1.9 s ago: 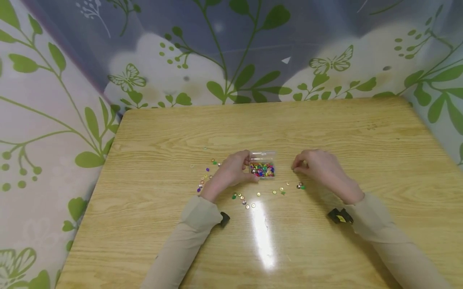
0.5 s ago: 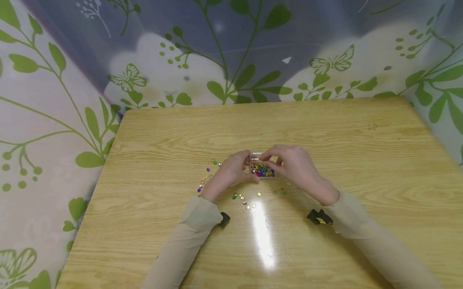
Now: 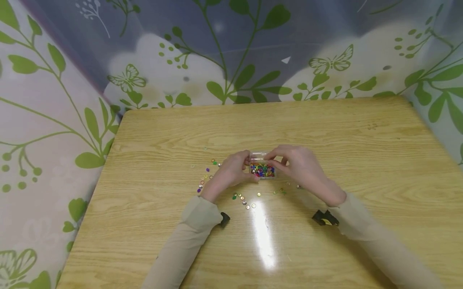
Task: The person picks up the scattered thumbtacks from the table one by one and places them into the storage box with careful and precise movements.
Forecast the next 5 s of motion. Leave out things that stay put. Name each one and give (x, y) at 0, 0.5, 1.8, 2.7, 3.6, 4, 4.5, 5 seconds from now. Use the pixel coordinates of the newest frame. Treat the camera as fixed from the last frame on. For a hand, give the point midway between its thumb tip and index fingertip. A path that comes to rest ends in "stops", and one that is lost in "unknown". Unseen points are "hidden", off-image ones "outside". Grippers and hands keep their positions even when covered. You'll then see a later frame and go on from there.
dark metallic thumbtack: (301, 183) (301, 183) (274, 166) hidden hidden hidden hidden hidden
green thumbtack: (304, 188) (304, 188) (304, 188) (304, 188) (302, 188) (294, 178) (270, 165) hidden
right hand: (266, 160) (294, 171) (274, 166) (277, 167) (298, 187) (293, 177) (271, 163) (270, 164)

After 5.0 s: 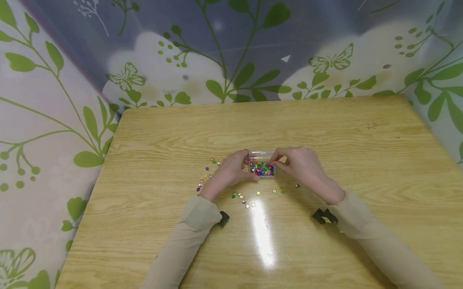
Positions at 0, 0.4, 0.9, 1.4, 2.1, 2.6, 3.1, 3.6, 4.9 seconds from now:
purple metallic thumbtack: (297, 185) (297, 185) (296, 185) (294, 180) (279, 170) (265, 165) hidden hidden hidden
copper-gold thumbtack: (287, 182) (287, 182) (287, 182) (287, 182) (287, 182) (287, 182) (287, 182) (287, 182) (283, 174)
right hand: (270, 163) (284, 165) (293, 185) (294, 179) (279, 169) (263, 166) (259, 163) (268, 162) (282, 172)

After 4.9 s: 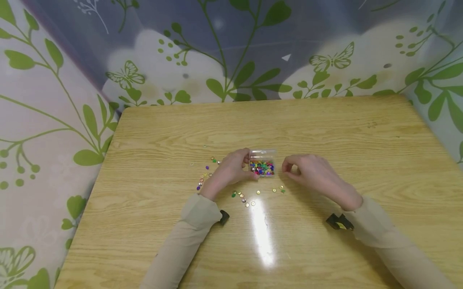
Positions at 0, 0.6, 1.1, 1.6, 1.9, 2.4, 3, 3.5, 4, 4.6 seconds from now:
copper-gold thumbtack: (284, 173) (269, 162) hidden hidden hidden hidden hidden hidden hidden hidden
gold thumbtack: (281, 187) (281, 187) (281, 187) (281, 187) (281, 187) (280, 185) (276, 169) (268, 164) hidden hidden
right hand: (282, 171) (269, 161) (269, 159) (277, 168) (278, 180) (279, 182) (276, 168) (269, 164) (271, 164) (279, 183)

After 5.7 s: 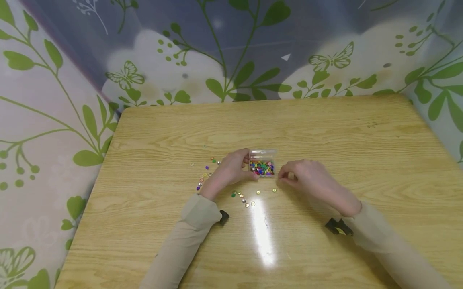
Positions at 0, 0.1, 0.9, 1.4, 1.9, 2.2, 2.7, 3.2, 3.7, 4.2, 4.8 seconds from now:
green-rimmed thumbtack: (279, 179) (276, 174) (268, 160) hidden hidden hidden hidden hidden hidden hidden hidden
gold thumbtack: (274, 190) (274, 190) (274, 190) (274, 190) (274, 190) (273, 189) (273, 175) (269, 167) (269, 166) hidden hidden
right hand: (278, 178) (276, 174) (268, 160) (272, 168) (273, 188) (272, 186) (273, 176) (270, 167) (270, 165) (264, 175) (255, 192)

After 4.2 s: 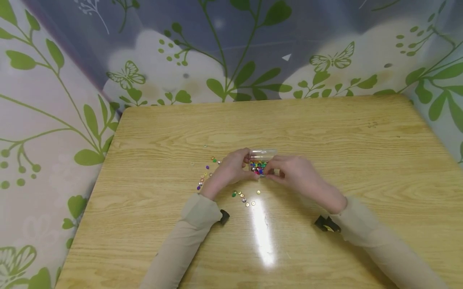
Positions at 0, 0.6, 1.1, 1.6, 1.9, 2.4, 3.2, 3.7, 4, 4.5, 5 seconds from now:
yellow-gold thumbtack: (258, 192) (256, 192) (263, 175) (267, 161) hidden hidden hidden hidden hidden hidden hidden
pale green thumbtack: (205, 146) (205, 146) (205, 146) (205, 146) (205, 146) (205, 146) (205, 146) (205, 146) (205, 146) (205, 146) (222, 153)
left hand: (256, 167) (254, 166) (256, 167) (256, 167) (256, 167) (256, 167) (256, 167) (220, 137) (207, 143) (206, 145) (223, 151)
right hand: (264, 175) (256, 192) (263, 174) (267, 161) (270, 153) (267, 154) (264, 164) stops

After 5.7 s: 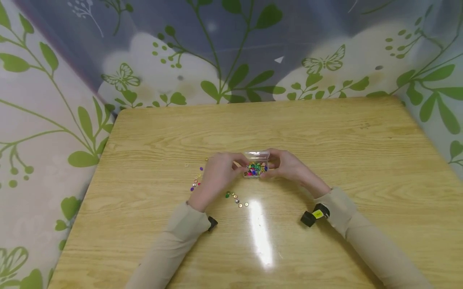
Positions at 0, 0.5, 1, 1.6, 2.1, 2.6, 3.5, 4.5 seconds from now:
pale gold thumbtack: (187, 166) (187, 166) (187, 166) (187, 166) (187, 161) (221, 157) (248, 166) hidden
left hand: (248, 165) (250, 159) (222, 149) (188, 164) (188, 157) (221, 157) (247, 165) (208, 159)

